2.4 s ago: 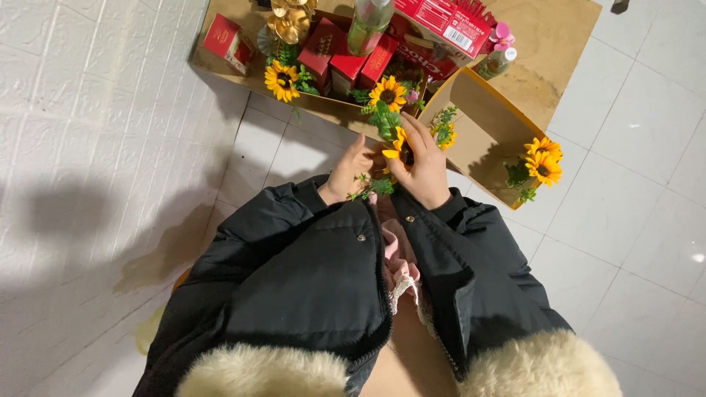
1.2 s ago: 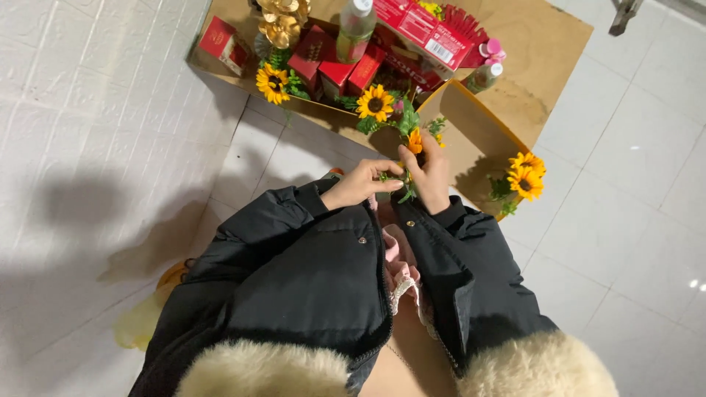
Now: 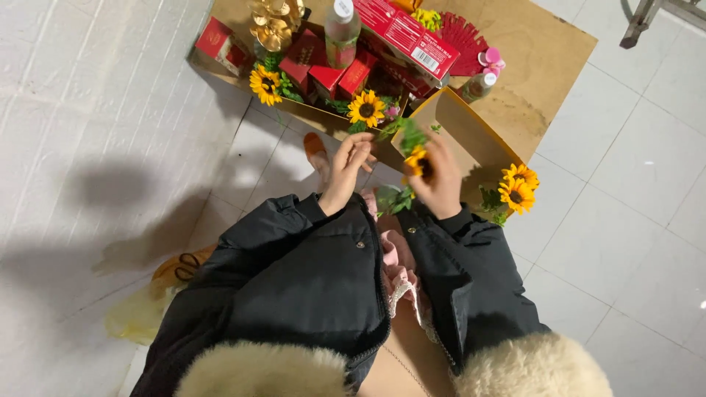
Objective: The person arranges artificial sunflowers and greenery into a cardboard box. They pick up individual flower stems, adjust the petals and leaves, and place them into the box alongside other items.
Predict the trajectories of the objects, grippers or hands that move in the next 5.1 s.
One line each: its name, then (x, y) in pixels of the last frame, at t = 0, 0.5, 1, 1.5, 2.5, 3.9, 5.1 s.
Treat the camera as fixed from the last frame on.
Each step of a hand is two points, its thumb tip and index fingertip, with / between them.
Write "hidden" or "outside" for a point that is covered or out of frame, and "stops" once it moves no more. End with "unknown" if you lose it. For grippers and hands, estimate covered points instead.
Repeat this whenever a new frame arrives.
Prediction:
artificial sunflower sprig with leaves: (415, 163) (395, 176) (407, 175) (435, 167) (407, 179) (386, 147) (383, 163)
left hand: (366, 147)/(371, 136) (366, 149)/(373, 145) (372, 157)/(373, 155) (389, 170)/(390, 170) (384, 177)/(388, 177) (381, 179)/(382, 168) (364, 177)/(370, 150)
right hand: (407, 163)/(419, 142) (388, 178)/(387, 153) (398, 173)/(405, 153) (427, 159)/(436, 161) (398, 179)/(404, 162) (380, 172)/(377, 154) (384, 171)/(384, 155)

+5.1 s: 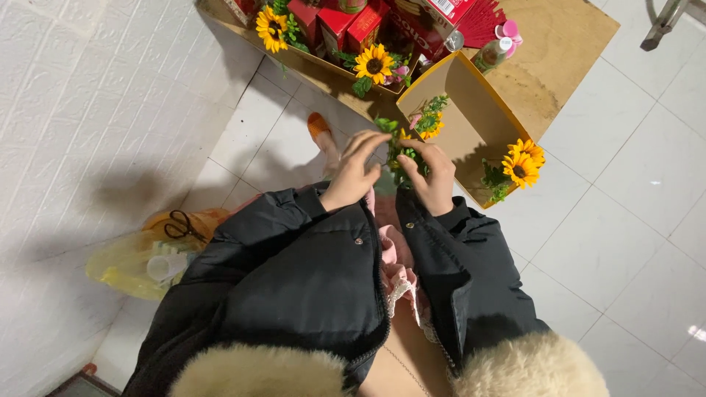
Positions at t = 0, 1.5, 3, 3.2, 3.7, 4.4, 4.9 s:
artificial sunflower sprig with leaves: (402, 150) (383, 128) (385, 131) (383, 132) (379, 126) (360, 111) (392, 140)
left hand: (378, 161)/(389, 134) (373, 151)/(369, 126) (378, 154)/(375, 136) (377, 155)/(378, 139) (367, 152)/(365, 136) (358, 136)/(360, 122) (370, 145)/(378, 145)
right hand: (402, 158)/(404, 141) (398, 164)/(403, 139) (389, 179)/(386, 177) (387, 181)/(385, 179) (386, 185)/(386, 182) (403, 167)/(401, 164) (421, 163)/(418, 153)

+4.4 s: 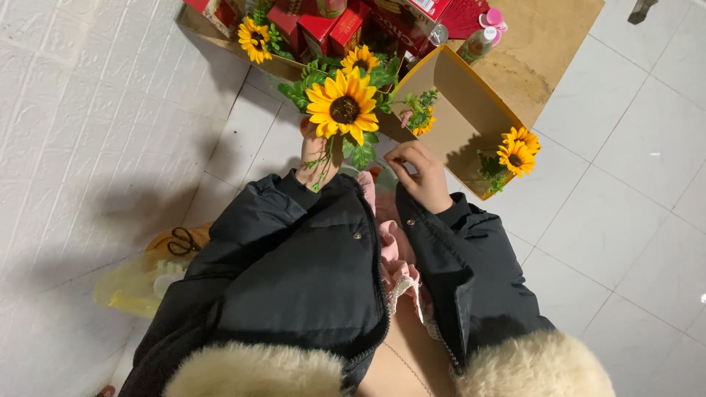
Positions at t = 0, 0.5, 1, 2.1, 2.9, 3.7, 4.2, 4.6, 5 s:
artificial sunflower sprig with leaves: (343, 110) (378, 136) (384, 150) (386, 155) (390, 154) (390, 148) (419, 128) (401, 135) (392, 137)
left hand: (344, 136)/(344, 122) (358, 144)/(365, 143) (351, 145)/(354, 126) (360, 172)/(369, 166) (390, 164)/(394, 154) (384, 155)/(389, 154) (377, 142)/(380, 115) (396, 163)/(389, 124) (367, 146)/(367, 135)
right hand: (389, 162)/(387, 159) (407, 157)/(405, 146) (400, 152)/(396, 138) (463, 140)/(465, 133) (391, 166)/(388, 148) (394, 165)/(389, 127) (428, 142)/(439, 120) (408, 151)/(422, 125) (402, 155)/(410, 133)

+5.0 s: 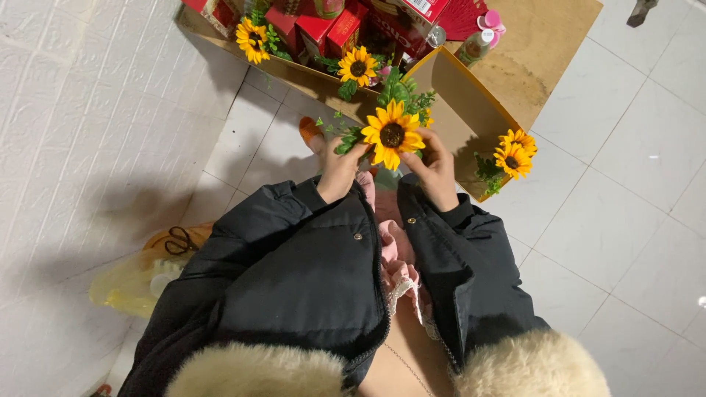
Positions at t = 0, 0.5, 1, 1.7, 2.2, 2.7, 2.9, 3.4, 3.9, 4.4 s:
artificial sunflower sprig with leaves: (392, 135) (397, 150) (401, 148) (401, 159) (353, 182) (326, 117) (304, 97) (257, 70) (275, 57) (275, 57)
artificial sunflower sprig with leaves: (425, 112) (425, 112) (425, 112) (425, 112) (425, 112) (425, 112) (425, 112) (425, 112) (425, 112) (394, 123)
left hand: (366, 144)/(367, 133) (379, 151)/(378, 156) (334, 119)/(346, 111) (387, 168)/(386, 153) (363, 176)/(355, 159) (307, 126)/(293, 113) (290, 119)/(286, 108) (225, 100)/(230, 96) (226, 94)/(233, 91) (285, 108)/(291, 108)
right hand: (402, 152)/(410, 130) (411, 151)/(411, 130) (410, 145)/(413, 137) (437, 133)/(427, 131) (377, 171)/(380, 148) (369, 131)/(373, 115) (355, 119)/(359, 104) (310, 98)/(328, 92) (308, 103)/(326, 109) (374, 131)/(388, 125)

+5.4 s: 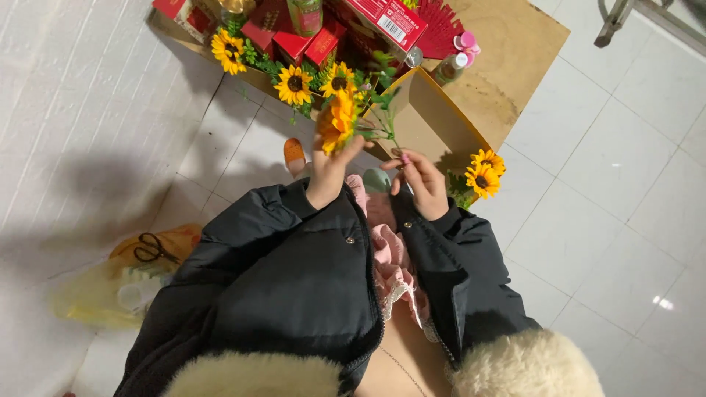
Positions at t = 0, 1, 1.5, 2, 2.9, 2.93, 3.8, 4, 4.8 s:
artificial sunflower sprig with leaves: (347, 119) (355, 136) (362, 143) (373, 151) (376, 157) (377, 159) (378, 159) (387, 161) (390, 174)
left hand: (360, 137)/(340, 101) (366, 145)/(356, 137) (369, 159)/(361, 144) (326, 158)/(348, 120) (367, 153)/(372, 157) (366, 152)/(371, 160) (368, 155)/(372, 156) (385, 169)/(379, 160) (398, 184)/(381, 166)
right hand: (409, 165)/(396, 151) (410, 163)/(393, 163) (405, 164)/(393, 157) (405, 155)/(387, 155) (382, 167)/(391, 131) (382, 165)/(390, 137) (384, 158)/(388, 144) (386, 152)/(392, 153) (401, 173)/(395, 163)

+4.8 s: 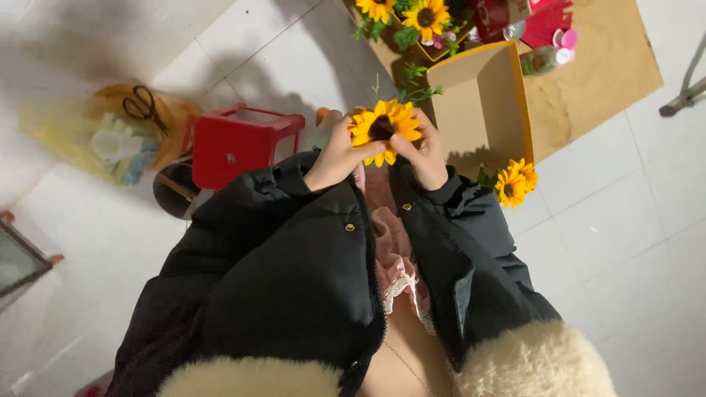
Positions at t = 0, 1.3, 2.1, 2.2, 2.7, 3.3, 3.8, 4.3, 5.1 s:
artificial sunflower sprig with leaves: (383, 129) (309, 70) (287, 53) (288, 48) (273, 20) (280, 8) outside (291, 3) outside
left hand: (387, 145)/(378, 119) (306, 47)/(308, 58) (275, 27)/(278, 43) (270, 22)/(278, 31) (278, 26)/outside outside outside (274, 21)/outside (266, 5)/outside
right hand: (394, 133)/(393, 121) (304, 92)/(319, 76) (303, 69)/(312, 72) (300, 69)/(311, 75) (271, 53)/(292, 58) (305, 47)/(314, 43) (329, 49)/(337, 52) (312, 48)/(322, 36) (324, 54)/(332, 48)

